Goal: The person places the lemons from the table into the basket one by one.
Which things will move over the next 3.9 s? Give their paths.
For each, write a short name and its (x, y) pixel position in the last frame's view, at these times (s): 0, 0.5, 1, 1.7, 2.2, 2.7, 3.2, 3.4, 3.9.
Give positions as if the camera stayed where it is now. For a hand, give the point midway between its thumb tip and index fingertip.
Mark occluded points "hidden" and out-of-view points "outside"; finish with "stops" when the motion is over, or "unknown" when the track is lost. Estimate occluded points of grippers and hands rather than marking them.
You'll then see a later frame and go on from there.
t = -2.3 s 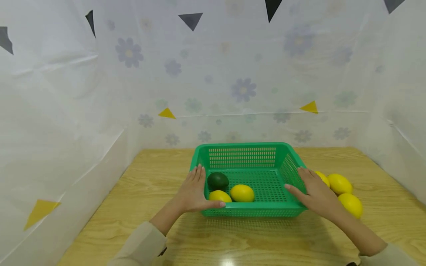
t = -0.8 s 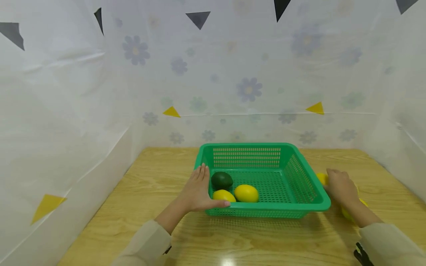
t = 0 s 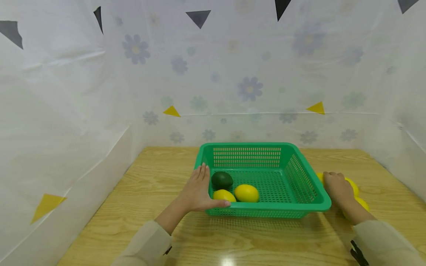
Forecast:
yellow lemon: (323, 180) (323, 178) (324, 177) (327, 168) (327, 162) (325, 157) (322, 153) (319, 150) (311, 148)

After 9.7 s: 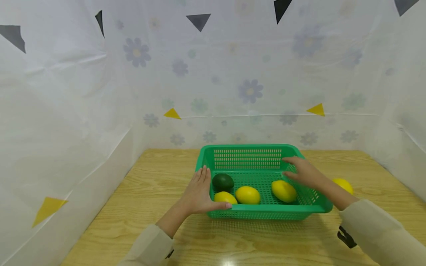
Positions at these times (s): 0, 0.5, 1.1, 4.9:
right hand: (284, 167) (298, 160) (312, 160) (313, 173)

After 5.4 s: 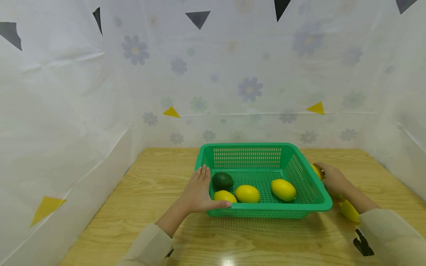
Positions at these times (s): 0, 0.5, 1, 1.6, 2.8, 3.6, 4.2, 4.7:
yellow lemon: (317, 173) (317, 171) (319, 169) (321, 167) (323, 158) (316, 155) (310, 155) (301, 155)
right hand: (318, 173) (319, 171) (321, 168) (323, 168) (323, 157) (317, 154) (309, 154) (302, 154)

